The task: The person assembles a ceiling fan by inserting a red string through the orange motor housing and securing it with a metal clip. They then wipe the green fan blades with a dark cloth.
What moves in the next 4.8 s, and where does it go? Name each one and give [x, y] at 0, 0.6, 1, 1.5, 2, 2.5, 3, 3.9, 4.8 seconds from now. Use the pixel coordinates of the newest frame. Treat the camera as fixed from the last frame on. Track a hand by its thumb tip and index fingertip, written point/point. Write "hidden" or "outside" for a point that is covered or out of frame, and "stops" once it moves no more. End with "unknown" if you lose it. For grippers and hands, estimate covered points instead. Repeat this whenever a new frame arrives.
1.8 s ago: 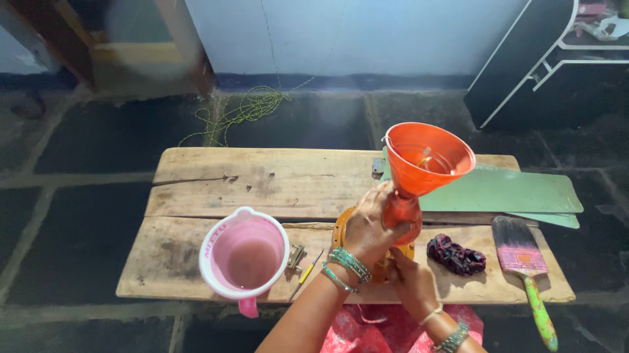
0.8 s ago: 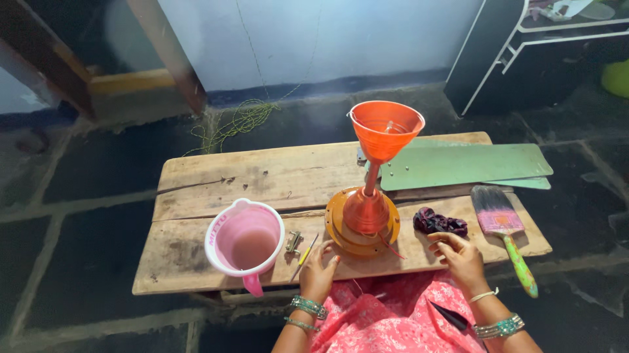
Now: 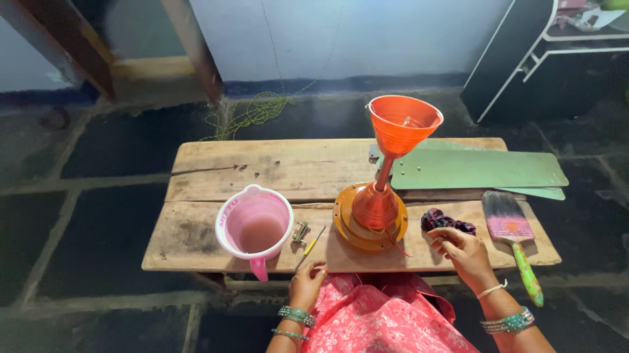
orange fan motor housing with rod and canopy: [379, 186] [379, 186] [377, 180] [383, 188] [384, 193] [383, 195] [377, 205] [374, 206] [375, 199]
dark purple cloth: [447, 223] [447, 223] [447, 223] [447, 223] [447, 223] [447, 223] [438, 216] [394, 195] [397, 211]
left hand: [325, 270]/[322, 263] [326, 259]/[328, 255] [328, 242]/[326, 238] [339, 220]/[345, 226] [337, 224]/[352, 237] [338, 231]/[342, 236] [339, 240]/[339, 237] [339, 239]/[338, 237] [337, 237]/[329, 229]
right hand: [441, 242]/[431, 236] [408, 220]/[409, 205] [364, 178]/[364, 180] [362, 173]/[367, 184] [363, 174]/[366, 187] [373, 190]/[371, 181] [427, 229]/[432, 206] [398, 198]/[395, 185] [405, 213]/[401, 199]

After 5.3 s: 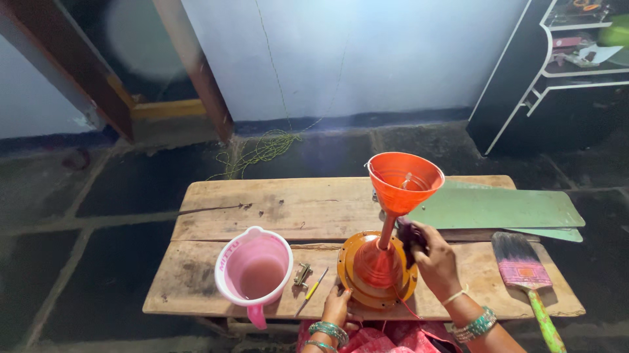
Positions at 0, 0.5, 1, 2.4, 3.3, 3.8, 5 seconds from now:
dark purple cloth: [411, 237] [431, 254] [410, 254] [401, 275] [399, 308] [449, 284] [438, 248]
left hand: [348, 288]/[345, 284] [348, 293]/[338, 281] [353, 292]/[338, 274] [357, 293]/[352, 283] [329, 282]/[334, 283] [352, 288]/[341, 270] [351, 285]/[356, 276]
right hand: [414, 246]/[411, 227] [436, 262]/[432, 238] [421, 262]/[409, 243] [416, 285]/[401, 266] [414, 313]/[400, 304] [460, 267]/[446, 266] [447, 231]/[438, 232]

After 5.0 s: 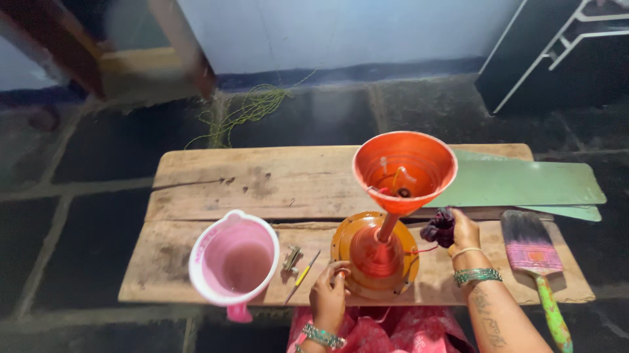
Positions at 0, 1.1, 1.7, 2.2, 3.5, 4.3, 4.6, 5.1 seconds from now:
orange fan motor housing with rod and canopy: [385, 229] [397, 238] [387, 229] [362, 216] [364, 208] stops
dark purple cloth: [439, 228] [427, 263] [413, 254] [426, 236] outside [405, 282] [337, 311] [309, 301]
green fan blade: [509, 184] [509, 184] [509, 184] [509, 184] [458, 250] [411, 262] stops
left hand: [342, 273]/[347, 263] [344, 252]/[340, 247] [336, 233]/[334, 231] [329, 228]/[320, 226] [390, 284]/[411, 276] [305, 285]/[329, 273] [296, 295]/[327, 271] [275, 297]/[315, 263]
right hand: [451, 209]/[441, 210] [418, 243]/[412, 246] [403, 226]/[397, 225] [436, 214]/[429, 216] outside [417, 267]/[409, 245] [342, 327]/[327, 290] [317, 332]/[290, 309]

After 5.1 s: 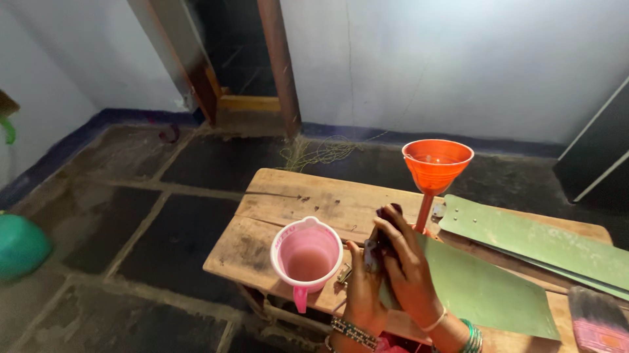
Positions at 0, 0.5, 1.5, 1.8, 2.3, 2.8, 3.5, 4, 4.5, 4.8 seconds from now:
dark purple cloth: [387, 235] [421, 258] [474, 252] [504, 232] [511, 209] [513, 197] outside outside [607, 250] [572, 147]
green fan blade: [462, 284] [472, 287] [495, 276] [494, 264] [497, 252] [523, 246] [561, 220] [574, 205] [554, 217] [540, 218]
left hand: [349, 253]/[382, 239] [371, 250]/[383, 235] [423, 246]/[430, 228] [462, 217]/[462, 193] [466, 180]/[463, 170] [488, 178]/[483, 167] outside/[612, 124] outside/[610, 128] [595, 131]/[567, 126] [571, 136]/[554, 129]
right hand: [388, 262]/[375, 234] [421, 267]/[415, 238] [474, 250]/[474, 221] [504, 224]/[501, 201] [512, 204]/[519, 186] [516, 209]/[514, 186] outside outside [609, 266]/[593, 234] [605, 191]/[590, 160]

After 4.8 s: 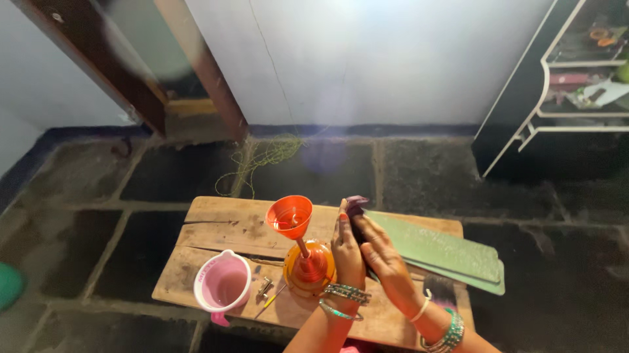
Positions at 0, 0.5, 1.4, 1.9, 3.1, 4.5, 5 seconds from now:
dark purple cloth: [357, 216] [363, 251] [403, 282] [418, 277] [340, 238] [412, 276] [411, 296]
green fan blade: [370, 251] [346, 263] [354, 256] [366, 255] [369, 261] [363, 267] [363, 263]
left hand: [342, 217]/[346, 202] [324, 240]/[322, 229] [315, 244]/[308, 230] [328, 243]/[320, 228] [320, 240]/[347, 232] [327, 255]/[332, 256] [325, 248]/[324, 245]
right hand: [372, 251]/[368, 226] [366, 263]/[362, 240] [401, 299]/[398, 282] [414, 292]/[412, 275] [350, 274]/[339, 249] [412, 293]/[407, 277] [410, 306]/[406, 298]

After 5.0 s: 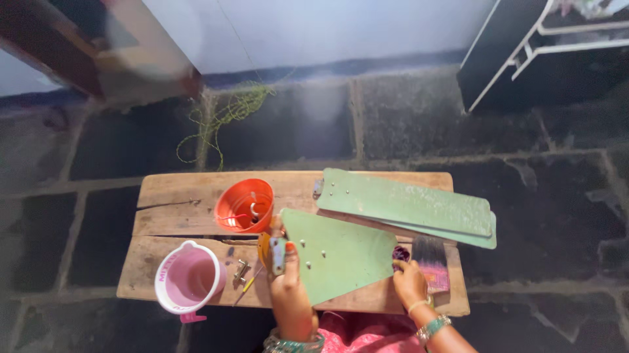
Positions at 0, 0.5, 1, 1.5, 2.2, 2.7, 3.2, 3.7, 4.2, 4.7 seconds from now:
dark purple cloth: [400, 257] [319, 262] [372, 260] [364, 306] [403, 307] [290, 262] [256, 238] [282, 228] [297, 235] [269, 248]
green fan blade: [339, 255] [337, 231] [352, 293] [345, 291] [337, 288] [341, 308] [323, 283] [308, 281] [291, 280] [305, 287]
left hand: [289, 247]/[290, 236] [287, 225]/[333, 224] [314, 255]/[305, 228] [316, 242]/[278, 217] [311, 260]/[276, 216] [243, 278]/[265, 225] [244, 246]/[278, 225] [261, 257]/[261, 218] [250, 258]/[249, 225] [235, 254]/[238, 223]
right hand: [399, 269]/[394, 260] [337, 278]/[320, 259] [372, 264]/[367, 241] [371, 314]/[351, 295] [409, 277]/[388, 266] [299, 294]/[287, 262] [290, 297]/[279, 272] [302, 277]/[291, 247] [309, 256]/[300, 233] [284, 296]/[275, 269]

